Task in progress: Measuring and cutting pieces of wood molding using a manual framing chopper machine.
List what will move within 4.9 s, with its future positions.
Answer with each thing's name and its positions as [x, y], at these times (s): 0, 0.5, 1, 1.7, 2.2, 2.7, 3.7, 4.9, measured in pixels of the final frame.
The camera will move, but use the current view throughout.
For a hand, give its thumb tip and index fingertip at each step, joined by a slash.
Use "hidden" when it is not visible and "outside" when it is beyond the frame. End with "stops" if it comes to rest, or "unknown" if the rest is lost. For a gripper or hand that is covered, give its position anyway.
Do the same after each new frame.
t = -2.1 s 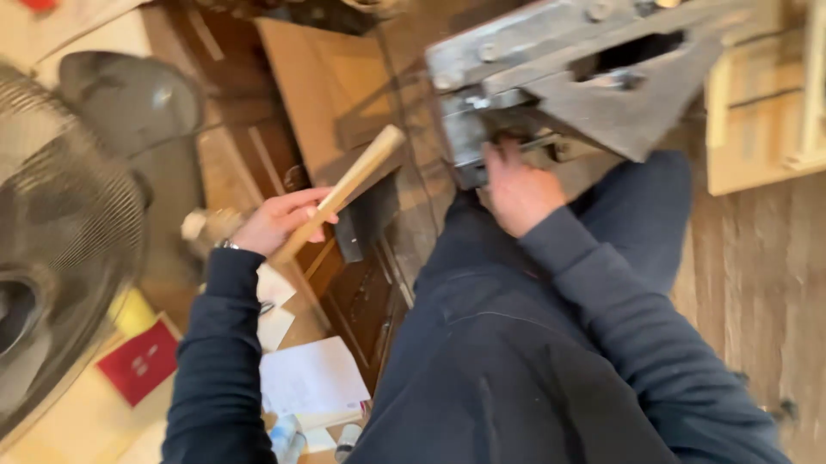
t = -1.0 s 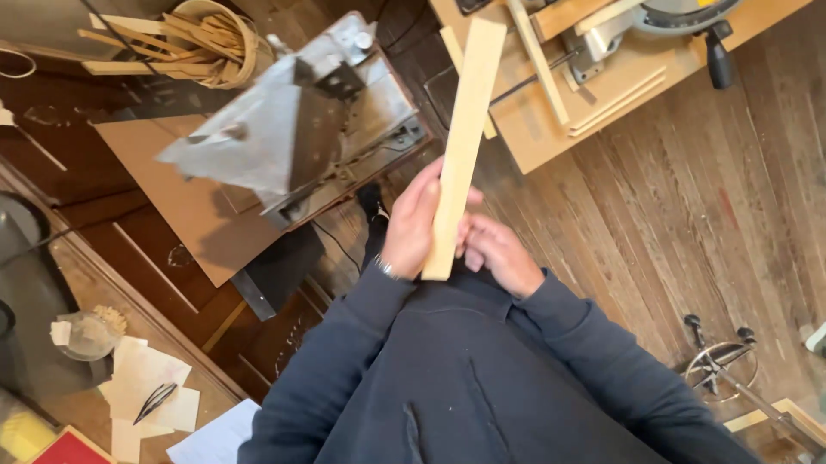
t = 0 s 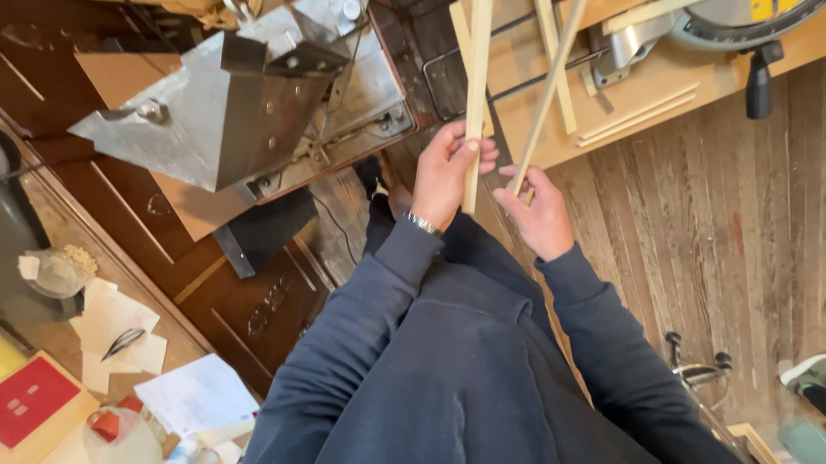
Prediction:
long pale wood molding strip: [551, 84] [515, 86] [512, 67] [494, 82] stops
long pale wood molding strip: [476, 90] [467, 97] [429, 150] [421, 153] [465, 141] [455, 260] [457, 233] [402, 241]
long pale wood molding strip with a knot: [556, 64] [556, 64] [556, 64] [544, 79] [485, 145] [464, 265] [453, 237] [394, 245]
left hand: [472, 143]/[479, 131] [472, 140]/[475, 126] [424, 193]/[431, 184] [419, 189]/[429, 164] [453, 182]/[463, 161] [444, 257]/[447, 251] [414, 193]/[406, 171] [318, 221]/[286, 197]
right hand: [499, 196]/[506, 171] [482, 189]/[493, 178] [508, 129]/[535, 123] [529, 147]/[542, 143] [452, 220]/[454, 215] [464, 266]/[483, 257] [475, 249]/[476, 252] [414, 244]/[423, 239]

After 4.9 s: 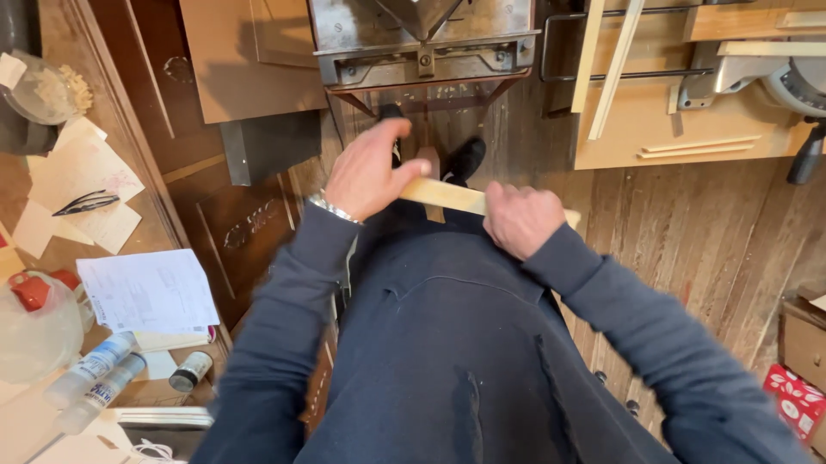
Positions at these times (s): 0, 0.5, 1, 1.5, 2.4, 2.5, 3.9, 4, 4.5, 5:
long pale wood molding strip: [480, 202] [394, 172] [363, 69] [346, 64] [358, 63] [360, 61] [315, 46] [320, 44] [346, 55] [339, 51]
long pale wood molding strip with a knot: [480, 202] [392, 172] [362, 68] [343, 64] [355, 63] [357, 60] [313, 45] [319, 44] [347, 55] [339, 51]
left hand: [420, 149]/[392, 111] [370, 210]/[349, 208] [307, 81]/[297, 75] [313, 86]/[300, 82] [308, 81]/[298, 79] [308, 79]/[300, 77] [235, 71]/[215, 32] [231, 72]/[217, 43] [270, 73]/[261, 58] [243, 76]/[237, 63]
right hand: [491, 209]/[505, 207] [391, 174]/[396, 166] [396, 180]/[398, 158] [367, 52]/[348, 37] [361, 68]/[368, 58] [362, 65]/[367, 52] [388, 96]/[383, 18] [388, 98]/[386, 12] [408, 107]/[400, 27] [398, 107]/[387, 21]

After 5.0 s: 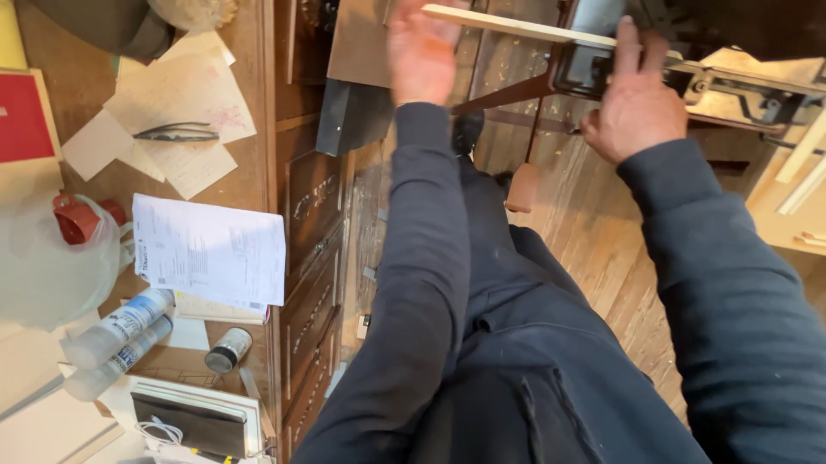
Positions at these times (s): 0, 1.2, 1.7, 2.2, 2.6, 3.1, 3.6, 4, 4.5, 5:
long pale wood molding strip: [549, 32] [599, 64] [592, 62] stops
long pale wood molding strip with a knot: [549, 32] [599, 64] [592, 62] stops
left hand: [408, 22]/[406, 3] [602, 62]/[619, 68] [600, 63]/[613, 67] [588, 63]/[610, 61] [531, 58]/[555, 53] [540, 55]/[570, 51] stops
right hand: [587, 121]/[639, 18] [623, 119]/[654, 47] [622, 118]/[650, 48] [614, 124]/[641, 52] [611, 123]/[640, 55] [616, 121]/[639, 58] [618, 117]/[638, 61] [609, 121]/[644, 59] [610, 120]/[650, 58] [599, 125]/[641, 59]

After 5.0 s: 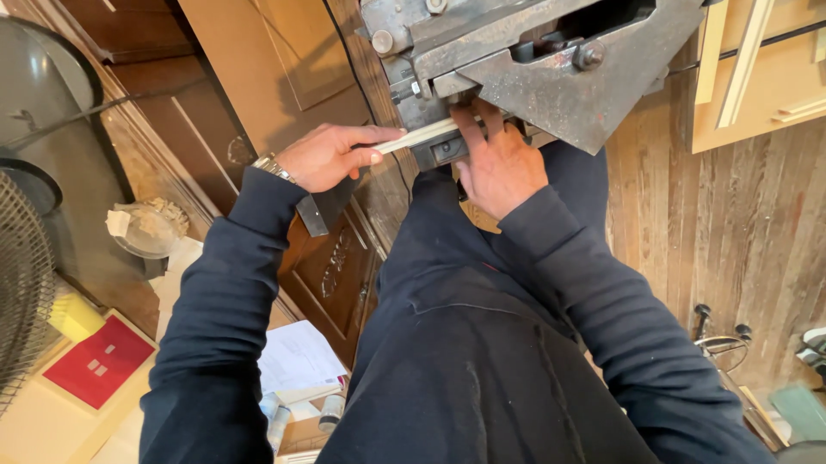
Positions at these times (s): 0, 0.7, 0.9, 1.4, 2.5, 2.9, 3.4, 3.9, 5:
long pale wood molding strip: [419, 135] [419, 135] [420, 134] [421, 132] [421, 131] [420, 131] [420, 133] [420, 136] [289, 290]
long pale wood molding strip with a knot: [419, 135] [419, 135] [420, 134] [421, 132] [421, 131] [420, 131] [420, 133] [420, 136] [283, 285]
left hand: [378, 156]/[403, 129] [379, 154]/[405, 129] [381, 153]/[404, 129] [382, 152]/[404, 128] [380, 151]/[403, 127] [381, 152]/[405, 127] [383, 153]/[406, 129] [383, 155]/[406, 132] [273, 324]/[271, 301]
right hand: [462, 168]/[459, 108] [469, 162]/[466, 108] [469, 163]/[464, 105] [467, 159]/[465, 102] [470, 155]/[467, 98] [474, 155]/[467, 102] [479, 150]/[472, 103] [479, 154]/[471, 108] [462, 129]/[467, 124]

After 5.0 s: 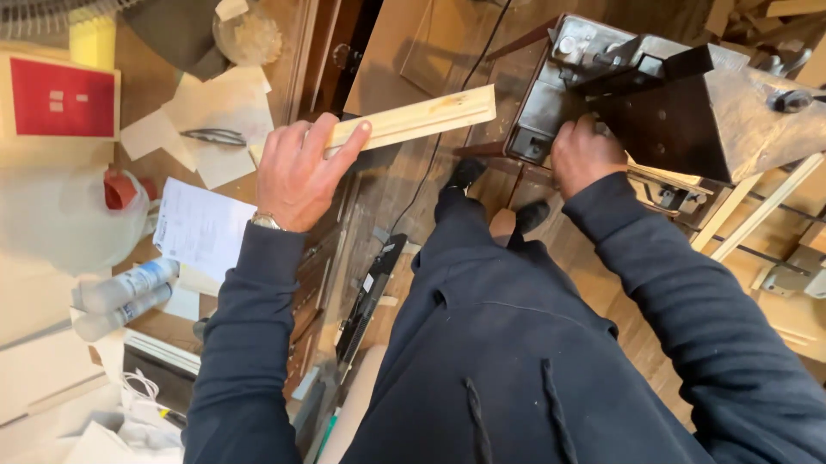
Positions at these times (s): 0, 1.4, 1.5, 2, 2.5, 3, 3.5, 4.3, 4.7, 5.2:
long pale wood molding strip: [772, 204] [772, 204] [772, 204] [772, 204] [772, 204] [772, 204] outside [726, 398] [737, 430] [750, 430]
long pale wood molding strip: [381, 134] [727, 294] [715, 292] [756, 250] [758, 280] [708, 273] [717, 265] [753, 271] [796, 251] outside
long pale wood molding strip with a knot: [381, 125] [721, 290] [709, 288] [810, 329] [760, 293] [780, 276] [791, 289] [715, 392] [723, 422] [735, 422]
left hand: [333, 155]/[365, 126] [689, 290]/[697, 295] [684, 299]/[686, 296] [682, 278]/[688, 263] [716, 309]/[723, 292] [673, 304]/[677, 287] [682, 300]/[680, 286] [711, 298]/[714, 289] [776, 261]/[768, 252] [793, 267]/[780, 253]
right hand: [570, 147]/[576, 146] [678, 308]/[673, 301] [674, 306]/[669, 304] [762, 334]/[765, 332] [729, 311]/[727, 313] [760, 281]/[768, 298] [763, 298]/[796, 304] [710, 390]/[691, 390] [717, 419]/[698, 417] [724, 421]/[704, 421]

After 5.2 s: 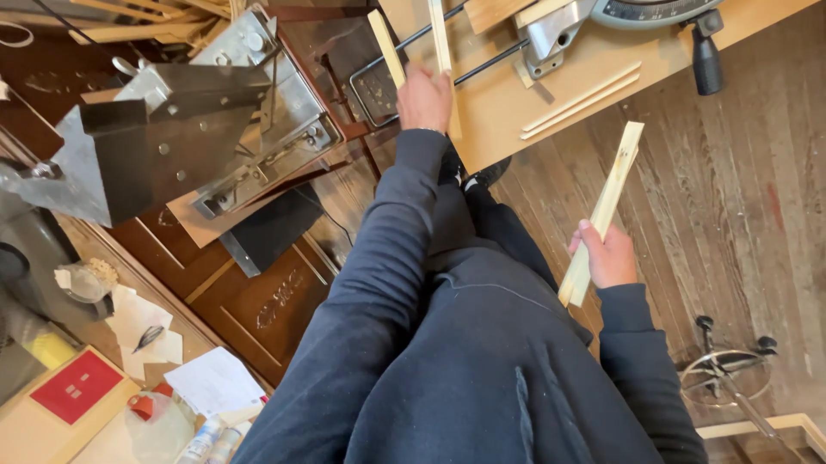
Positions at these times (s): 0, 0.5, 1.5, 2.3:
long pale wood molding strip: [603, 214] [593, 209] [687, 298] outside
long pale wood molding strip with a knot: [603, 214] [599, 211] [655, 300] [807, 214]
pale wood molding strip: [390, 54] [406, 59] [386, 76] hidden
pair of short wood molding pieces: [581, 101] [581, 101] [563, 94] [748, 190]
left hand: [444, 72]/[426, 75] [408, 65]/[395, 65] [538, 116]/[545, 105] [758, 192]/[756, 180]
right hand: [584, 225]/[578, 238] [580, 223]/[574, 234] [632, 301]/[622, 299] [792, 226]/[784, 215]

